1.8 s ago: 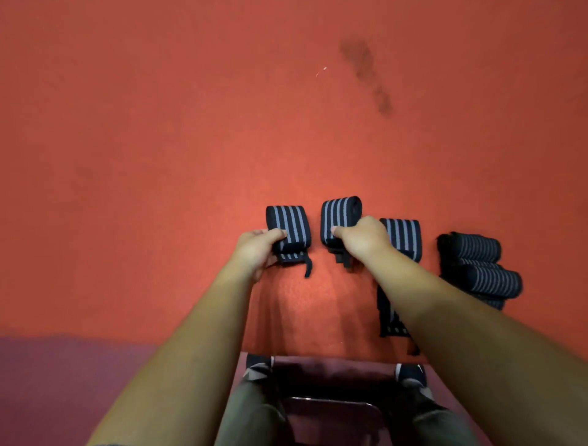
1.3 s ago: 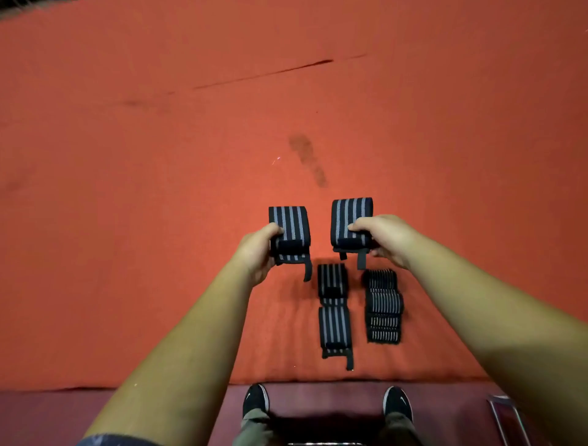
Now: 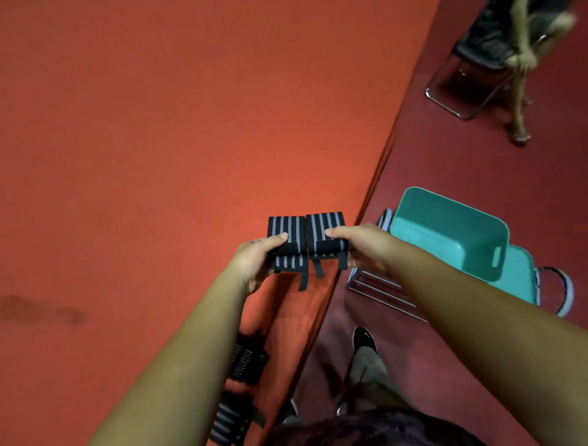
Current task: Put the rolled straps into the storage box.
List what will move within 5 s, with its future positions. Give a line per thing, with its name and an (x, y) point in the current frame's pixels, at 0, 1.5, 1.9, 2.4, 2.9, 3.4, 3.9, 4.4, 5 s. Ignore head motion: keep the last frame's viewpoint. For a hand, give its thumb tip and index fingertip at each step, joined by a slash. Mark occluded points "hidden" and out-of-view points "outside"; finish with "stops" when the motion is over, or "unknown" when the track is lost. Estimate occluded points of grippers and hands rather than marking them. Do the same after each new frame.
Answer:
wide black strap roll with grey stripes: (287, 238) (407, 231) stops
wide black strap roll with grey stripes: (326, 234) (428, 244) (425, 242) (430, 238) stops
wide black strap roll with grey stripes: (182, 384) (182, 384) (182, 384) (182, 384) (182, 384) (182, 384) (182, 384) (182, 386) (158, 407)
wide black strap roll with grey stripes: (230, 418) (230, 418) (230, 418) (230, 418) (230, 418) (230, 418) (230, 418) (228, 417) (206, 425)
left hand: (287, 239)/(287, 244) (401, 232)/(395, 228) (402, 237)/(393, 234) (409, 225)/(419, 223) (266, 261)/(272, 256) (149, 436)/(153, 427) (174, 424)/(174, 423) (190, 387)/(182, 396) (169, 407)/(157, 410)
right hand: (323, 233)/(324, 238) (435, 247)/(435, 249) (438, 250)/(432, 246) (440, 228)/(439, 231) (311, 223)/(311, 226) (195, 356)/(197, 361) (222, 414)/(231, 406) (219, 422)/(234, 394) (201, 423)/(209, 418)

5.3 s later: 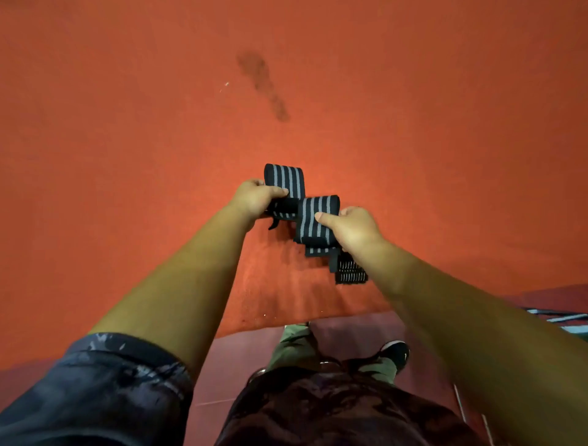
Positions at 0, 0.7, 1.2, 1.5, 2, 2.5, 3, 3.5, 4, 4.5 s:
wide black strap roll with grey stripes: (284, 189) (513, 215) outside outside outside outside outside outside stops
wide black strap roll with grey stripes: (318, 221) (566, 265) outside outside outside outside outside outside stops
left hand: (287, 193)/(276, 190) (530, 216)/(494, 212) outside outside outside outside outside outside (498, 220)/(496, 226) (350, 232)/(355, 227)
right hand: (316, 213)/(329, 225) (577, 259)/(577, 286) outside outside outside outside outside outside (543, 260)/(544, 262) (398, 233)/(396, 236)

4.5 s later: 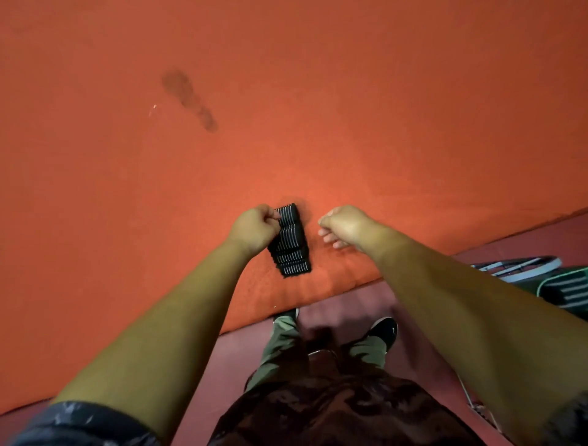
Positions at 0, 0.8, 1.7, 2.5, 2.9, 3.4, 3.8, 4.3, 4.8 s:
small black pinstriped strap roll: (288, 237) (287, 237) (279, 226) (504, 237) outside outside outside outside outside
small black pinstriped strap roll: (292, 257) (294, 257) (299, 253) (545, 285) outside outside outside outside outside
left hand: (272, 230)/(277, 224) (281, 250)/(280, 230) (280, 242)/(282, 211) (503, 245)/(508, 225) outside outside outside outside (582, 287)/outside
right hand: (322, 221)/(320, 224) (296, 260)/(304, 251) (300, 255)/(310, 239) (535, 292)/(549, 283) outside outside outside outside outside

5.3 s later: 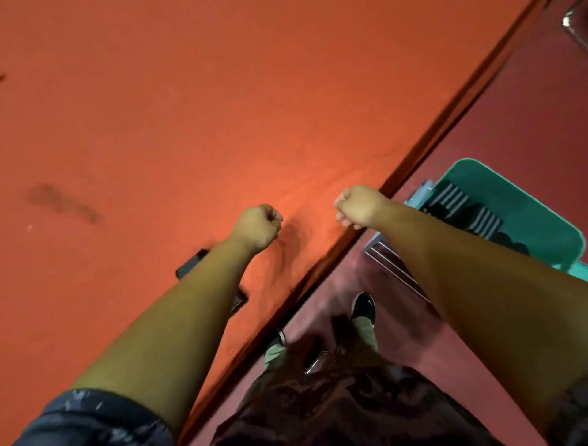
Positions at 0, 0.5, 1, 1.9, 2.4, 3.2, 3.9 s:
small black pinstriped strap roll: hidden (192, 265) (191, 268) (246, 215) (411, 197) (498, 244) (490, 255)
small black pinstriped strap roll: hidden (203, 279) (202, 289) (267, 227) (451, 221) (520, 256) (504, 262)
left hand: (271, 226)/(278, 227) (176, 280)/(181, 272) (191, 280)/(191, 266) (249, 226)/(247, 204) (405, 209)/(412, 188) (488, 251)/(491, 237) (477, 247)/(477, 250)
right hand: (342, 205)/(337, 213) (233, 262)/(231, 268) (202, 280)/(213, 274) (273, 226)/(281, 213) (453, 223)/(458, 211) (517, 261)/(522, 253) (502, 265)/(510, 257)

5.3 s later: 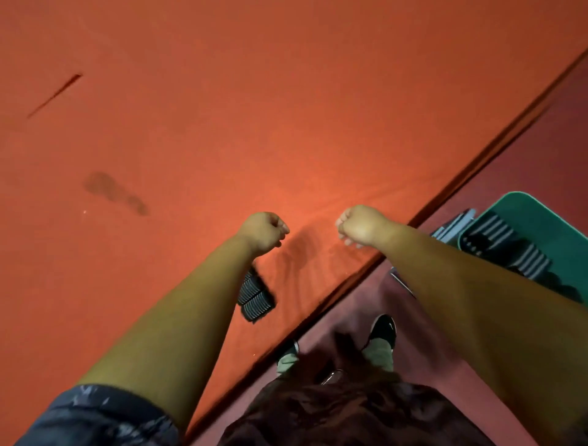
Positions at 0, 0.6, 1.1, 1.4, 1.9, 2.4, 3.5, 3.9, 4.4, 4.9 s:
small black pinstriped strap roll: (251, 291) (251, 291) (253, 289) (256, 295) (267, 267) (370, 216) (547, 275) (528, 297) (511, 309) (525, 310)
small black pinstriped strap roll: (258, 307) (258, 307) (258, 307) (256, 313) (286, 281) (398, 232) outside (562, 321) (531, 325) (546, 328)
left hand: (275, 234)/(284, 238) (221, 282)/(225, 285) (238, 302)/(242, 285) (247, 306)/(247, 292) (270, 280)/(260, 265) (377, 230)/(368, 207) (550, 291)/(548, 273) (527, 305)/(523, 293) (507, 309)/(500, 299) (512, 273)/(503, 278)
right hand: (344, 230)/(339, 236) (268, 282)/(268, 290) (262, 313)/(268, 300) (260, 319)/(267, 303) (289, 282)/(296, 267) (401, 233)/(402, 220) outside (567, 330)/(566, 325) (542, 323)/(538, 316) (571, 316)/(562, 325)

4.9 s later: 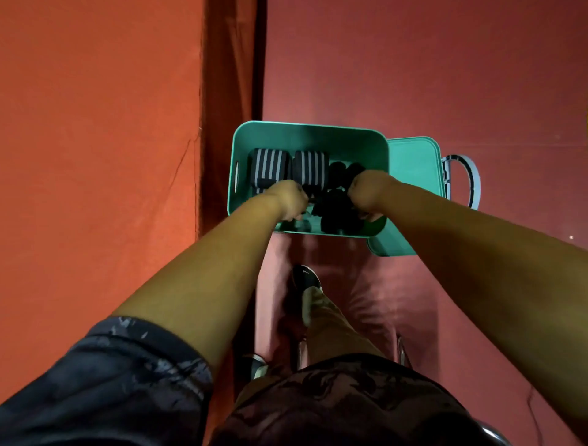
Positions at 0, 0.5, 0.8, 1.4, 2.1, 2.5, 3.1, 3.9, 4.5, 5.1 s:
small black pinstriped strap roll: (77, 420) (77, 420) (77, 420) (77, 420) (83, 416) (102, 427) (79, 329) (256, 189) (282, 207) (283, 211)
small black pinstriped strap roll: (102, 414) (102, 414) (102, 414) (102, 414) (108, 417) (122, 434) (111, 326) (295, 197) (300, 218) (302, 220)
left hand: (300, 200)/(301, 206) (208, 219)/(216, 220) (109, 286)/(123, 282) outside outside/(62, 424) outside/(91, 440) (71, 358)/(57, 341) (257, 206)/(252, 179) (275, 218)/(273, 200) (274, 214)/(272, 209)
right hand: (360, 198)/(359, 212) (282, 197)/(280, 202) (175, 235)/(180, 245) (79, 399)/(84, 403) (99, 430)/(105, 399) outside/(114, 424) (102, 342)/(102, 313) (299, 194)/(299, 183) (304, 224)/(300, 209) (310, 212)/(302, 210)

